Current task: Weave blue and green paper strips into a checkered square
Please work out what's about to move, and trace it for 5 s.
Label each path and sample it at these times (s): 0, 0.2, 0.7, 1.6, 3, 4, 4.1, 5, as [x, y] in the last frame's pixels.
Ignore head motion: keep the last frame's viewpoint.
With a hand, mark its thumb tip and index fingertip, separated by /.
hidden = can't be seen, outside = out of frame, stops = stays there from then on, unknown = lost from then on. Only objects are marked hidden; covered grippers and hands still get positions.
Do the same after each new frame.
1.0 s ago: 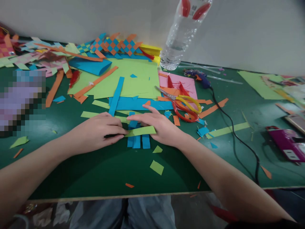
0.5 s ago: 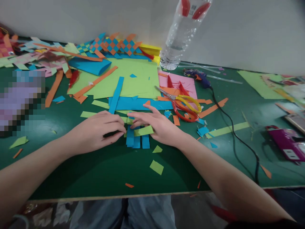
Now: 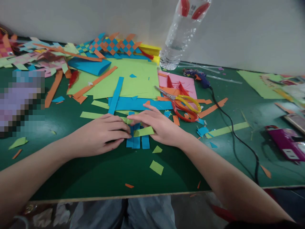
right hand: [151, 128]/[126, 120] [145, 128]/[131, 118] [139, 141]/[147, 135] [141, 145]/[145, 134] [144, 117]/[137, 118] [143, 127]/[151, 128] [145, 123]/[152, 128] [143, 117]/[150, 129]

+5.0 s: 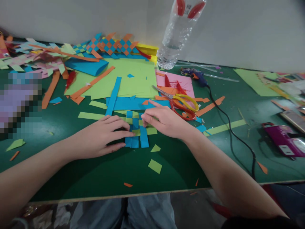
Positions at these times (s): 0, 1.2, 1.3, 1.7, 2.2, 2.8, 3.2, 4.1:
left hand: [124, 142]/[133, 137] [124, 139]/[130, 115] [124, 140]/[130, 117] [124, 141]/[131, 115] [124, 139]/[131, 116] [124, 138]/[131, 117] stops
right hand: [140, 116]/[147, 128] [143, 118]/[140, 117] [143, 118]/[140, 117] [141, 119]/[139, 119] [140, 120]/[139, 118] [137, 128]/[133, 119] [146, 135]/[134, 121] [146, 135]/[133, 120]

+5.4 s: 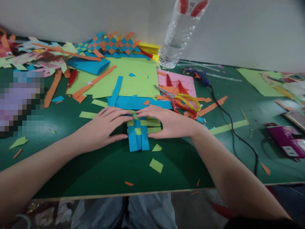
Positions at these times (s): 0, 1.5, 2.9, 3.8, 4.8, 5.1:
blue and green paper weave: [139, 130] [139, 130] [140, 130] [142, 130] [138, 109] [139, 115]
green paper strip: [140, 131] [141, 130] [140, 130] [142, 130] [141, 106] [141, 110]
green paper strip: [144, 123] [144, 122] [135, 122] hidden [139, 114] [141, 119]
left hand: [129, 137]/[133, 120] [129, 134]/[132, 122] [120, 123]/[129, 124] [120, 127]/[132, 128] [121, 119]/[129, 118] [122, 120]/[128, 121]
right hand: [147, 137]/[134, 119] [148, 133]/[135, 120] [146, 126]/[152, 131] [146, 123]/[152, 128] [143, 112]/[143, 106] [145, 114]/[145, 111]

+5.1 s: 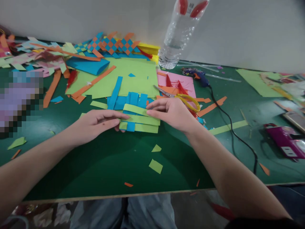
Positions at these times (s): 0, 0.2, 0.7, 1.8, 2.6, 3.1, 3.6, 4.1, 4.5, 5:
blue and green paper weave: [139, 115] [140, 120] [140, 127] [139, 129] stops
green paper strip: [141, 111] [141, 116] [142, 121] [140, 122] hidden hidden [136, 121] stops
green paper strip: [141, 120] [141, 125] [142, 129] [139, 130] [137, 132] [121, 128] [117, 117] [120, 126] [120, 130] [122, 133]
left hand: [121, 121]/[127, 121] [123, 123]/[122, 125] [123, 128]/[123, 127] [126, 138]/[133, 132] [126, 140]/[135, 129] [124, 134]/[134, 125] [120, 122]/[121, 114] [121, 122]/[121, 123] [122, 127]/[123, 125] [123, 130]/[126, 133]
right hand: [144, 114]/[144, 111] [144, 117]/[144, 115] [149, 106]/[151, 112] [138, 123]/[132, 123] [137, 122]/[132, 122] [137, 120]/[132, 122] [137, 121]/[132, 121] [137, 122]/[132, 122] [136, 125]/[131, 120] [134, 130]/[127, 117]

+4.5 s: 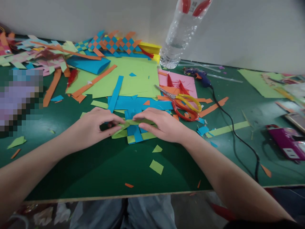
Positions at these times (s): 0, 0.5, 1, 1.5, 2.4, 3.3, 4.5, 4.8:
left hand: [123, 127]/[124, 125] [124, 130]/[126, 133] [124, 131]/[127, 134] [125, 131]/[127, 133] [125, 131]/[128, 131] [121, 128]/[122, 131] stops
right hand: [137, 125]/[132, 121] [135, 131]/[128, 117] [136, 128]/[130, 116] [135, 133]/[127, 118] [135, 134]/[128, 118] [135, 137]/[127, 116] [135, 137]/[132, 128] [135, 139]/[136, 135]

